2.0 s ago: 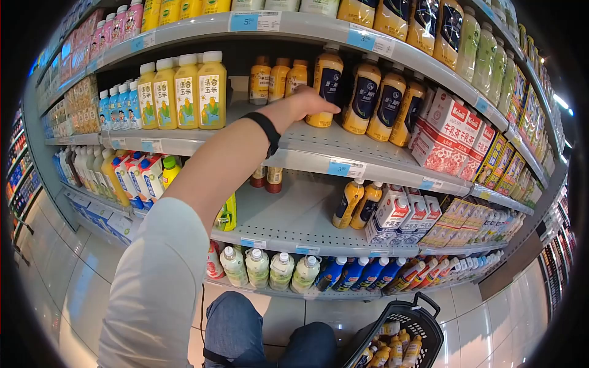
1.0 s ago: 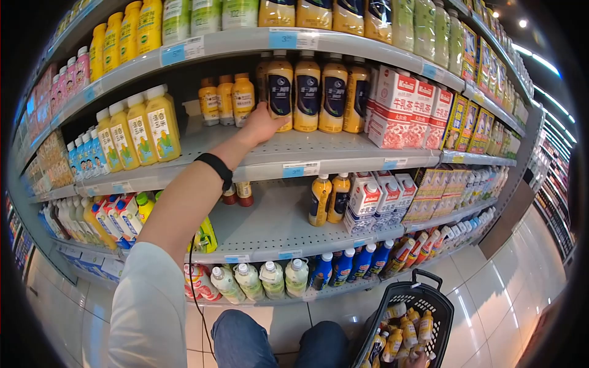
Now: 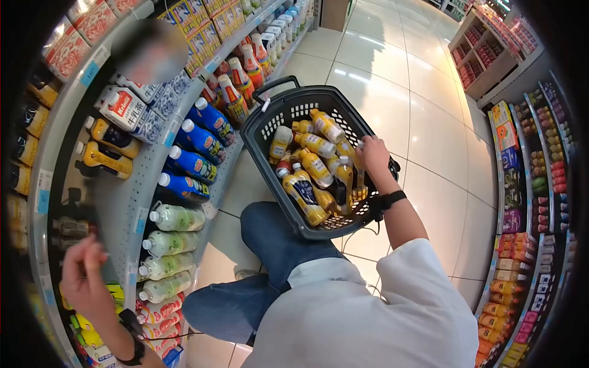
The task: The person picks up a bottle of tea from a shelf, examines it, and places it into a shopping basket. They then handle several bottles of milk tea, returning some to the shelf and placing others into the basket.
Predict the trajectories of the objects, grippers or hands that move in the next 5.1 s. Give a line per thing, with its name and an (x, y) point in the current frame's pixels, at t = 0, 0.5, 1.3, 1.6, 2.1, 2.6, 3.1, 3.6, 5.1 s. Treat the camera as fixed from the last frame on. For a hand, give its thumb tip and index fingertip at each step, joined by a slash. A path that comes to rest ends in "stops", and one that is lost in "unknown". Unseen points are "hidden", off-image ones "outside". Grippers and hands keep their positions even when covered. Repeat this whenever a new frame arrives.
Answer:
milk tea bottle with navy label: (359, 167) (360, 179) (202, 236) (173, 217) (173, 214) (169, 217) (181, 210) (118, 188) (139, 143)
left hand: (89, 247)/(90, 241) (201, 267)/(190, 272) (222, 260)/(196, 232) (164, 229)/(156, 207) (149, 229)/(160, 203) (140, 235)/(154, 208) (175, 244)/(156, 205) (130, 196)/(112, 190) (215, 205)/(208, 190)
right hand: (357, 150)/(363, 142) (365, 160)/(373, 151) (190, 238)/(179, 205) (204, 261)/(192, 216) (204, 263)/(200, 233) (197, 278)/(193, 236) (209, 265)/(203, 240) (313, 188)/(313, 152) (343, 164)/(349, 158)

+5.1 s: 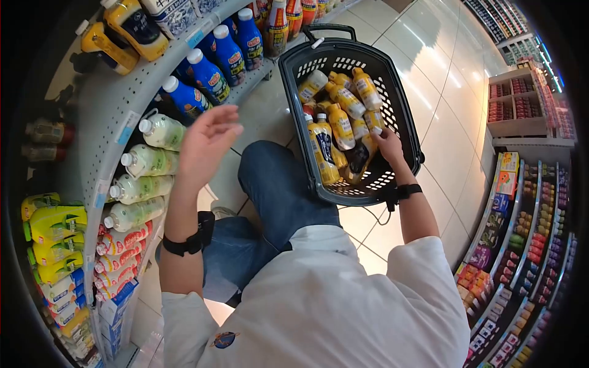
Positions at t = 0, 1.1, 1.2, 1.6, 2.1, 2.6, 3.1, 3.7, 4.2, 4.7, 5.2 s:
milk tea bottle with navy label: (362, 156) (228, 143) (215, 141) (212, 142) (197, 149) (190, 151) (173, 171) (101, 95) (106, 58) (112, 54) (113, 51)
left hand: (236, 129)/(232, 108) (230, 175)/(261, 150) (211, 167)/(259, 149) (203, 161)/(249, 136) (194, 144)/(256, 167) (199, 139)/(238, 178) (187, 150)/(220, 200) (129, 96)/(106, 92) (125, 63)/(114, 60) (134, 66)/(112, 71) (141, 71)/(115, 74)
right hand: (371, 134)/(377, 131) (260, 92)/(229, 80) (238, 109)/(216, 96) (239, 113)/(212, 92) (223, 91)/(210, 90) (209, 112)/(217, 92) (185, 189)/(207, 93) (312, 179)/(324, 157) (314, 178)/(318, 164) (314, 177)/(318, 162) (343, 153)/(343, 144)

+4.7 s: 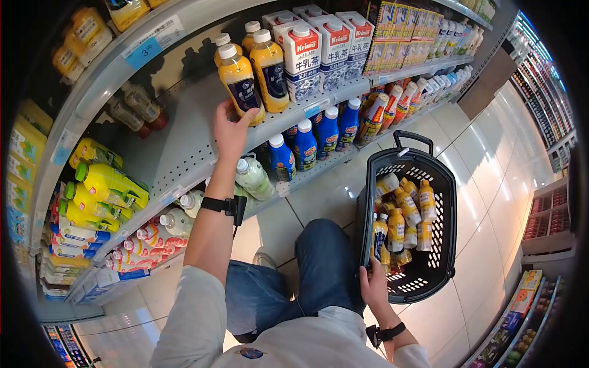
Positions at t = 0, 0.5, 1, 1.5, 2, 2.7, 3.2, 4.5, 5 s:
milk tea bottle with navy label: (380, 237) (380, 237) (380, 237) (380, 242) (382, 241) (346, 240) (283, 220) (336, 259) (333, 256)
left hand: (256, 110)/(233, 100) (261, 118)/(234, 104) (295, 189)/(297, 190) (317, 212)/(320, 207) (323, 220)/(324, 214) (360, 269)/(338, 214) (301, 250)/(288, 210) (309, 284)/(309, 238) (301, 283)/(301, 239)
right hand: (364, 268)/(370, 257) (392, 255)/(394, 247) (407, 235)/(417, 229) (376, 239)/(384, 237) (372, 248)/(377, 250) (332, 263)/(362, 245) (299, 279)/(317, 240) (318, 281)/(341, 222) (318, 279)/(344, 218)

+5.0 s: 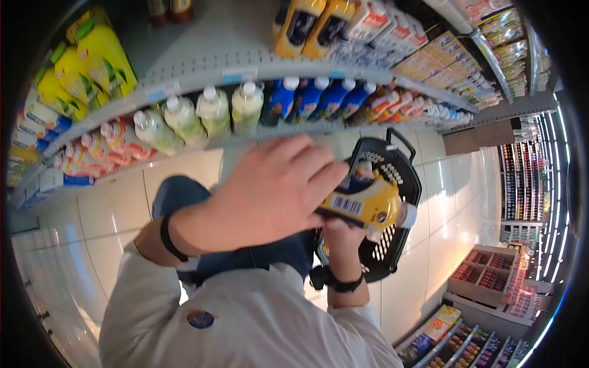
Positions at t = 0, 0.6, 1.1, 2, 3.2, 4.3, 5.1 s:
milk tea bottle with navy label: (354, 200) (248, 9) (262, 6) (266, 8) stops
milk tea bottle with navy label: hidden (341, 213) (341, 213) (341, 213) (398, 221) (307, 131) (306, 128)
left hand: (309, 221)/(342, 170) (259, 23)/(249, 9) (270, 13)/(263, 7) (249, 48)/(237, 21) (331, 232)/(358, 190) (272, 151)/(313, 154) (278, 126)/(315, 169)
right hand: (326, 221)/(358, 172) (362, 218)/(369, 206) (323, 240)/(331, 231) (348, 231)/(350, 231) (400, 237)/(420, 221) (322, 239)/(338, 226) (327, 237)/(338, 226)

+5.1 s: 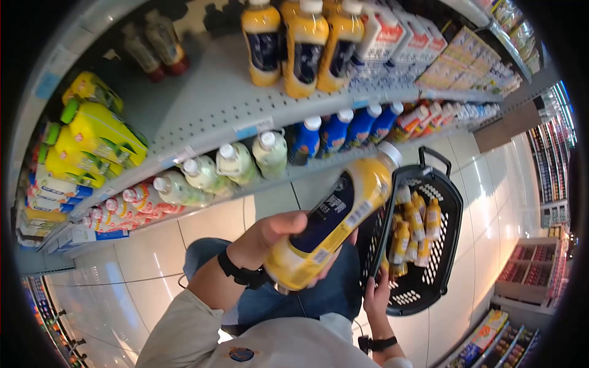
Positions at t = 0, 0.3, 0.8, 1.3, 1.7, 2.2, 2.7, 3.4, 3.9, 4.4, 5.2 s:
milk tea bottle with navy label: (333, 219) (252, 116) (263, 61) (264, 56) (262, 58) (267, 60) stops
small yellow and white bottle: (399, 242) (399, 242) (399, 242) (399, 242) (399, 242) (399, 242) (399, 242) (399, 242) (412, 237) (373, 241) (314, 226)
left hand: (301, 217)/(350, 241) (295, 141)/(278, 108) (285, 83)/(257, 62) (285, 90)/(244, 68) (289, 100)/(250, 73) (345, 205)/(339, 174) (333, 260)/(336, 236) (333, 259)/(335, 236) (338, 255)/(340, 235) (374, 268)/(381, 228) (275, 213)/(339, 203)
right hand: (370, 279)/(381, 265) (369, 280)/(380, 267) (370, 280)/(383, 267) (370, 281)/(384, 268) (374, 283)/(384, 270) (374, 279)/(384, 268) (403, 257)/(411, 255) (391, 247)/(410, 242) (402, 247)/(416, 239) (352, 259)/(389, 233) (290, 283)/(311, 227)

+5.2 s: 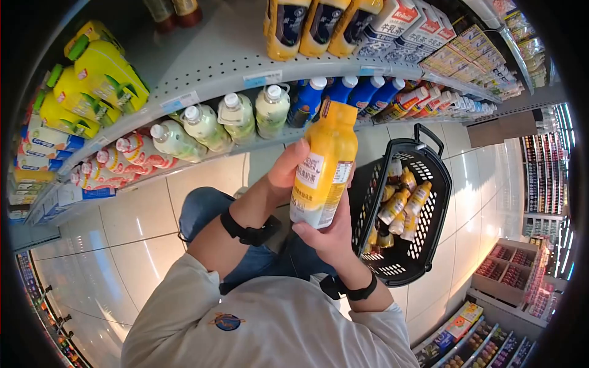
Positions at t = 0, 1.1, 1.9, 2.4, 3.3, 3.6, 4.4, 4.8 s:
small yellow and white bottle: (323, 167) (323, 160) (301, 143) (270, 201) (160, 229) (147, 235) (145, 214) (118, 222)
left hand: (292, 145)/(350, 146) (309, 133)/(326, 126) (279, 94)/(302, 98) (345, 152)/(322, 179) (221, 219)/(212, 207) (192, 242)/(207, 223) (169, 213)/(209, 174) (146, 233)/(146, 158)
right hand: (294, 227)/(316, 173) (374, 190)/(311, 196) (354, 230)/(372, 208) (359, 232)/(376, 203) (358, 232)/(377, 205) (359, 233)/(377, 211) (358, 235)/(374, 213) (346, 204)/(356, 179)

